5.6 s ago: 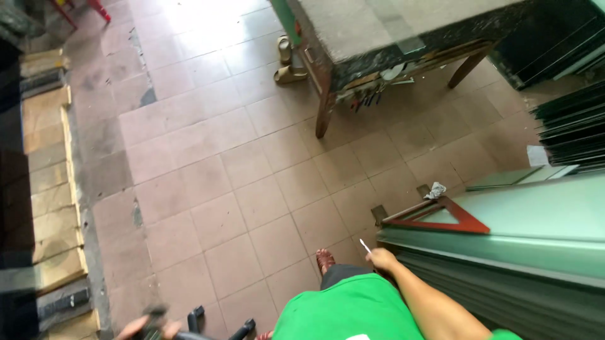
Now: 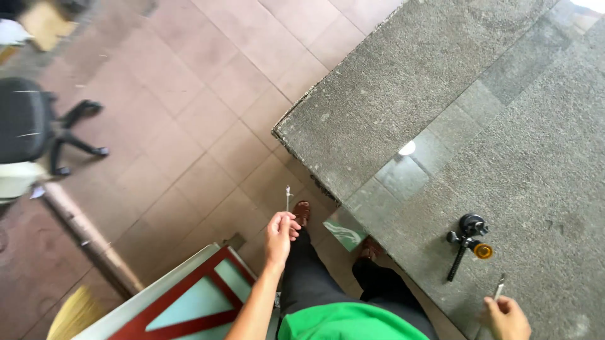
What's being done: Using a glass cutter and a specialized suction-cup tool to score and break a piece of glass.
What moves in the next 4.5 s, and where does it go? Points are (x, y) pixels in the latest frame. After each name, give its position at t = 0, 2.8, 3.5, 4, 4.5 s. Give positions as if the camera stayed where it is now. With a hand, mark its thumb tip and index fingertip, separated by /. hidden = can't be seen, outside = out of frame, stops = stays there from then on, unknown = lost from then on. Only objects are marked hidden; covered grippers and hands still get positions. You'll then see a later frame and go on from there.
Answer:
metal pen-style glass cutter: (496, 295) hidden (570, 282) (569, 270) (602, 285)
thin white swab stick: (287, 201) hidden outside hidden hidden
right hand: (486, 298)/(488, 299) outside outside (540, 275)/(535, 276) (569, 287)/(568, 287)

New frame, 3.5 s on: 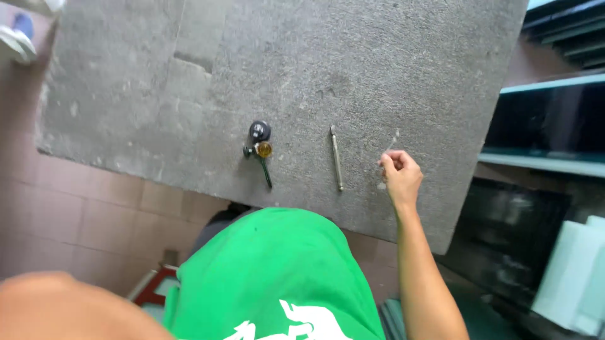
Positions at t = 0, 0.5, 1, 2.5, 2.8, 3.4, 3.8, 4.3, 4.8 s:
black suction-cup circle glass cutter: (259, 144) (259, 144) (259, 144) (259, 144) (260, 166) (190, 194) (201, 191) (191, 201) (189, 202)
metal pen-style glass cutter: (337, 159) (335, 149) (371, 144) (383, 162) stops
thin white swab stick: (390, 147) hidden hidden (369, 157) stops
right hand: (385, 155)/(383, 158) (328, 165)/(330, 167) (365, 157)/(368, 158) (275, 185)/(287, 172) (259, 179)/(272, 164) (206, 196)/(198, 183) (198, 202)/(205, 189) (203, 193)/(178, 190) (198, 193)/(173, 188)

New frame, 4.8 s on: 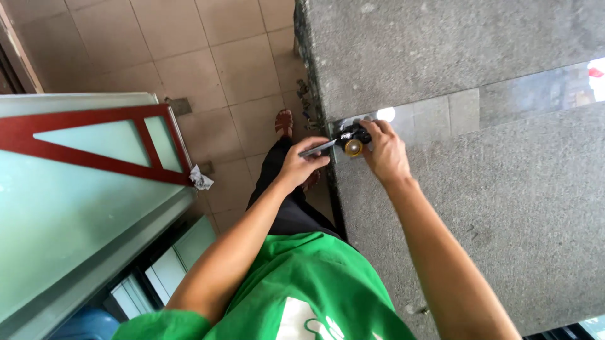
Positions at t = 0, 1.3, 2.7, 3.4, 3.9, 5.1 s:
black suction-cup circle glass cutter: (350, 140) (339, 136) (331, 128) (335, 127) (342, 120) (385, 120)
left hand: (328, 159)/(328, 141) (341, 139)/(332, 129) (338, 131)/(333, 124) (341, 135)/(334, 123) (340, 173)/(325, 161) (345, 127)/(352, 111)
right hand: (364, 147)/(362, 119) (365, 139)/(361, 115) (359, 135)/(356, 110) (362, 135)/(357, 109) (362, 134)/(362, 106) (356, 139)/(363, 108)

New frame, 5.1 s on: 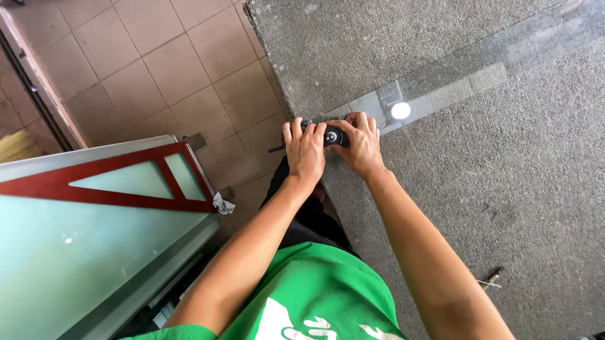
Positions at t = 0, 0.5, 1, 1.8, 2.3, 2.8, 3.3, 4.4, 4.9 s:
left hand: (320, 142)/(321, 126) (325, 150)/(326, 125) (328, 148)/(325, 127) (323, 129)/(324, 130) (323, 130)/(324, 133) (324, 133)/(324, 129) (326, 144)/(325, 130) (324, 134)/(324, 130) (326, 146)/(326, 129)
right hand: (332, 152)/(330, 122) (334, 153)/(331, 121) (336, 154)/(333, 121) (329, 147)/(323, 129) (330, 145)/(329, 134) (329, 132)/(335, 126) (332, 133)/(331, 128) (332, 135)/(334, 137) (333, 135)/(333, 133)

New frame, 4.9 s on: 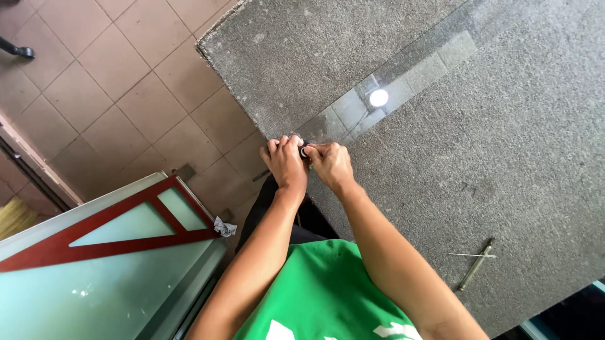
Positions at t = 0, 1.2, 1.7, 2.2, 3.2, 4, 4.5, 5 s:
black suction-cup circle glass cutter: (303, 151) (301, 162) (282, 157) (282, 157) (288, 158) (320, 174) (324, 182) (326, 179)
thin white swab stick: (472, 255) (472, 255) (472, 255) (472, 255) hidden (322, 198) (320, 199) (325, 192)
left hand: (304, 159)/(300, 144) (301, 165)/(294, 152) (224, 172)/(216, 162) (244, 213)/(244, 205) (245, 170)/(245, 167) (267, 184)/(270, 177) stops
right hand: (307, 149)/(308, 146) (306, 154)/(306, 157) (308, 154)/(307, 150) (455, 273)/(460, 271) (384, 270)/(381, 268) (334, 214)/(331, 212) (332, 209)/(331, 208) (338, 204)/(333, 204)

